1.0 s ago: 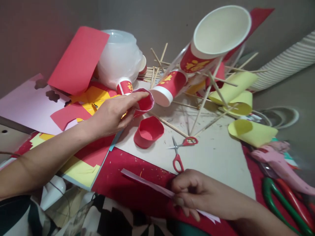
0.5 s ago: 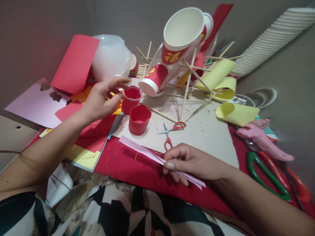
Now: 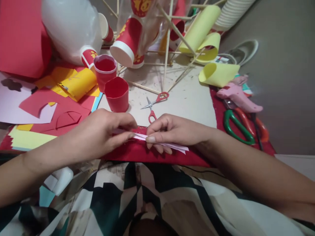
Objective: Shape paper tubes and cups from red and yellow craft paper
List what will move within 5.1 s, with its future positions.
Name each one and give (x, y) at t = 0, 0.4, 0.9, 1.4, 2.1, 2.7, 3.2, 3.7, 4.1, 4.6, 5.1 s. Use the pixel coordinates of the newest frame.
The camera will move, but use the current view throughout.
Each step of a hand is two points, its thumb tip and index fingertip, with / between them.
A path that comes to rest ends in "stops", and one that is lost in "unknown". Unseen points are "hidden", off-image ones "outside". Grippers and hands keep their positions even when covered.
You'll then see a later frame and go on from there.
pink paper strip: (150, 139) (155, 144) (151, 142) (149, 144) (163, 155) (164, 149) (164, 152) (166, 155) (164, 153) (158, 147) (159, 150)
left hand: (133, 135)/(134, 136) (132, 140)/(137, 144) (125, 136)/(131, 139) (126, 141)/(128, 136) (132, 148)/(139, 149) (126, 142)/(129, 146) (120, 141)/(121, 147) unknown
right hand: (144, 144)/(149, 150) (142, 146)/(147, 153) (141, 148)/(145, 152) (141, 147)/(146, 154) (138, 157)/(147, 161) (141, 148)/(145, 157) (140, 149)/(148, 158) (140, 155)/(150, 161) (142, 152)/(149, 160) (141, 148)/(146, 155) (141, 152)/(145, 160)

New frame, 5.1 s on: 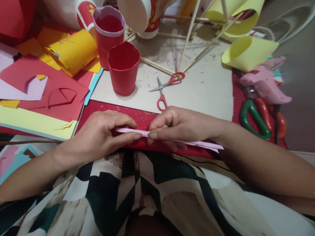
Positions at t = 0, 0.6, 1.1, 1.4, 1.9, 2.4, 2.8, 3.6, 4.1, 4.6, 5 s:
pink paper strip: (169, 138) (171, 142) (177, 133) (177, 130) (254, 94) (244, 45) (163, 58) (145, 51) (117, 44) (114, 48) (86, 58)
red handmade paper cup: (124, 69) (124, 69) (124, 69) (124, 69) (119, 72) (137, 86) stops
left hand: (140, 136)/(135, 133) (142, 131)/(129, 142) (42, 72)/(61, 98) unknown
right hand: (147, 139)/(150, 148) (145, 140)/(151, 150) (153, 133)/(155, 140) (150, 120)/(150, 128) unknown

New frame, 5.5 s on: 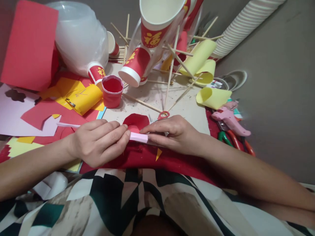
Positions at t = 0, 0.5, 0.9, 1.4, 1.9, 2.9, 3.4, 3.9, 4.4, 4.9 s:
pink paper strip: (103, 131) (100, 125) (95, 125) (98, 125) (101, 123) (113, 125) (127, 133) (131, 135) stops
red handmade paper cup: (136, 128) (136, 128) (136, 128) (136, 128) (136, 128) (141, 131) (149, 133) (151, 135) (150, 137) (150, 137)
left hand: (118, 141)/(130, 140) (119, 139)/(129, 137) (123, 133)/(128, 130) (129, 130)/(131, 130) (130, 132)/(130, 130) (139, 136)/(135, 136) (151, 140)/(144, 139) (149, 143)/(145, 138) (149, 146)/(149, 137) (143, 142)/(142, 141)
right hand: (146, 136)/(139, 136) (142, 136)/(139, 137) (143, 133)/(142, 135) (144, 134)/(143, 136) (139, 136)/(136, 134) (148, 138)/(147, 141) (164, 139)/(157, 130) (162, 144)/(160, 151) (164, 146)/(161, 152) (165, 147)/(160, 153)

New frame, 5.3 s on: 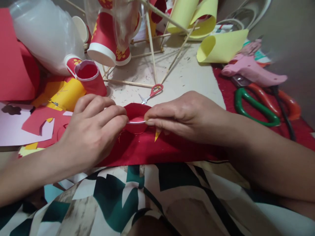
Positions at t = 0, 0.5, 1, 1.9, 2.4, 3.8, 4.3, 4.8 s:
pink paper strip: (106, 119) (108, 123) (111, 121) (121, 116) (114, 121) (114, 122) (120, 119) (124, 113)
left hand: (123, 126)/(128, 124) (125, 137)/(131, 129) (128, 137)/(135, 125) (135, 133)/(136, 129) (128, 135)/(131, 136) (132, 132)/(131, 132) (127, 128)/(132, 121) (108, 123)/(100, 87)
right hand: (146, 122)/(146, 129) (145, 125)/(146, 130) (145, 125)/(147, 130) (140, 130)/(144, 135) (149, 130)/(152, 135) (138, 132)/(138, 134) (148, 123)/(147, 129) (147, 117)/(148, 125)

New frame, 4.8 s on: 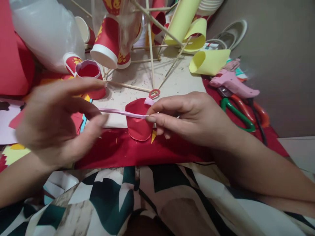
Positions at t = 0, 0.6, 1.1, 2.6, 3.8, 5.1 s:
pink paper strip: (125, 113) (119, 109) (119, 114) (128, 137) (129, 118) (138, 118)
red handmade paper cup: (139, 119) (137, 119) (134, 118) (133, 116) (132, 113) (136, 119)
left hand: (111, 122)/(109, 85) (126, 127)/(132, 105) (136, 122)/(132, 122) (133, 132)/(132, 133) unknown
right hand: (148, 118)/(148, 126) (149, 113)/(151, 121) (145, 116)/(144, 124) (148, 126)/(139, 126) (144, 120)/(148, 125) (147, 120)/(143, 122)

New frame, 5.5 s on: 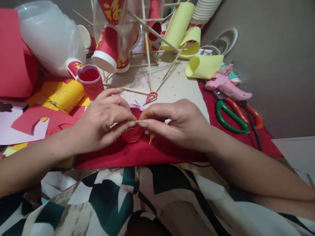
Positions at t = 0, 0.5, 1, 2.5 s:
pink paper strip: (138, 121) (143, 114) (141, 117) (130, 118)
red handmade paper cup: (133, 125) (136, 124) (135, 122) (125, 133)
left hand: (136, 125)/(133, 126) (135, 121)/(126, 122) (132, 126)/(140, 104) (121, 117)/(123, 109)
right hand: (139, 123)/(140, 127) (143, 124)/(135, 116) (143, 118)/(147, 127) (139, 119)/(145, 129)

